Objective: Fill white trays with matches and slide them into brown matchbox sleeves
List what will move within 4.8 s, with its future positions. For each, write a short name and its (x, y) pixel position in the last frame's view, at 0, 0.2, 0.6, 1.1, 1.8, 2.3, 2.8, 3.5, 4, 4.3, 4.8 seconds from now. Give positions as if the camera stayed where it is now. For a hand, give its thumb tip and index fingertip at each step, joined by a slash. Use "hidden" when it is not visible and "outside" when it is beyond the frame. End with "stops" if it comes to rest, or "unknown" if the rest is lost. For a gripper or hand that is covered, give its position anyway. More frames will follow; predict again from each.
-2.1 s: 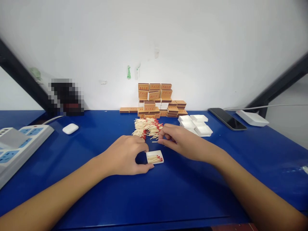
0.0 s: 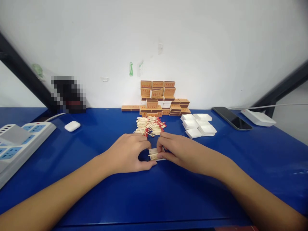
right hand: (159, 154)/(162, 156) (161, 152)/(162, 153) (163, 154)/(162, 155) (165, 153)/(166, 156) (166, 153)/(166, 157) (162, 153)/(163, 156) (163, 151)/(165, 154) (159, 154)/(163, 158) (154, 152)/(155, 154) (154, 152)/(156, 153) (159, 153)/(160, 155)

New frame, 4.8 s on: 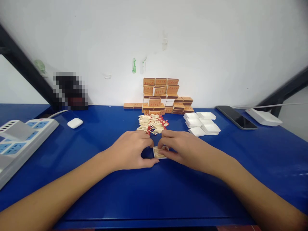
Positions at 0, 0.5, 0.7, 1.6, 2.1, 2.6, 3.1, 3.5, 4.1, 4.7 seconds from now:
red-tipped match: hidden hidden hidden hidden hidden hidden (166, 138) (166, 140) (161, 143) (161, 151)
right hand: (162, 151)/(163, 153) (166, 151)/(168, 154) (165, 151)/(166, 153) (165, 151)/(167, 153) (165, 150)/(168, 153) (163, 151)/(165, 154) (165, 134)/(163, 132) (170, 140)/(171, 139) (165, 142)/(170, 146) (170, 150)/(173, 152)

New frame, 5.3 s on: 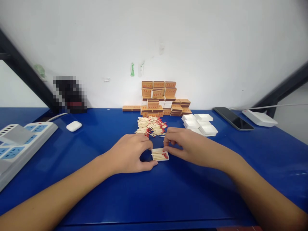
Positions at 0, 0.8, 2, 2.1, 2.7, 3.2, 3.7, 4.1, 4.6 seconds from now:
red-tipped match: (162, 137) (166, 141) (159, 145) (158, 152) hidden hidden hidden hidden hidden
red-tipped match: hidden (164, 135) hidden hidden (163, 134) (157, 152) hidden hidden hidden
few red-tipped matches: hidden hidden hidden hidden hidden hidden (155, 136) (163, 139) (162, 144)
right hand: (166, 149)/(169, 152) (169, 139)/(172, 141) (163, 144)/(167, 148) (164, 146)/(166, 150) (167, 133)/(170, 136) (161, 148)/(165, 153) (161, 136)/(160, 137) (166, 137)/(171, 140) (166, 143)/(172, 147)

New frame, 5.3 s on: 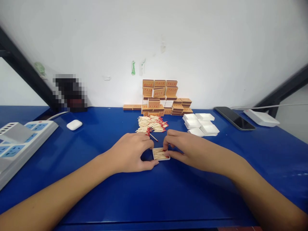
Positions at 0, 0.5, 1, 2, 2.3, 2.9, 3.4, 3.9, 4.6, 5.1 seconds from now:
red-tipped match: (154, 137) (154, 137) (154, 137) (154, 137) (154, 137) (154, 137) (154, 137) (153, 138) (159, 153) hidden
right hand: (166, 152)/(168, 154) (165, 149)/(169, 153) (169, 152)/(171, 154) (166, 150)/(173, 152) (165, 150)/(169, 153) (161, 150)/(164, 153) (163, 151)/(166, 155) (159, 145)/(161, 147) (165, 151)/(168, 152) (174, 140)/(178, 142)

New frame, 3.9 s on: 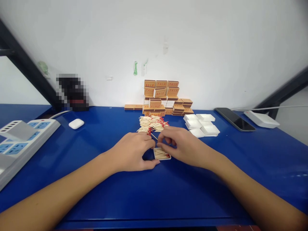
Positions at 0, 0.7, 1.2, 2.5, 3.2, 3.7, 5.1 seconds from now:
red-tipped match: (155, 137) (161, 152) hidden hidden hidden hidden hidden
few red-tipped matches: hidden hidden hidden (162, 138) (161, 151) (161, 151) hidden
red-tipped match: hidden hidden hidden hidden (162, 143) (162, 143) (161, 151)
right hand: (160, 144)/(162, 147) (166, 151)/(169, 152) (175, 140)/(179, 142) (165, 137)/(169, 139) (167, 150)/(171, 152) (167, 151)/(170, 151) (165, 148)/(167, 152)

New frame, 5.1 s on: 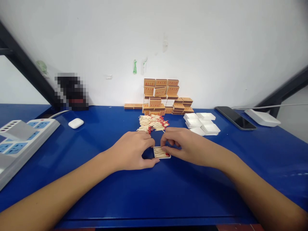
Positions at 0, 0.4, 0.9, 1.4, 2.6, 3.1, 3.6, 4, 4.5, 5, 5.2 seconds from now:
red-tipped match: (164, 131) hidden hidden hidden hidden hidden (166, 134) (162, 143) (160, 150) hidden hidden
right hand: (164, 147)/(166, 150) (161, 148)/(168, 151) (165, 147)/(167, 151) (163, 148)/(164, 153) (159, 149)/(164, 151) (162, 149)/(167, 151) (169, 132)/(172, 133) (164, 138)/(168, 141) (166, 149)/(169, 152) (165, 132)/(162, 132) (164, 131)/(163, 131)

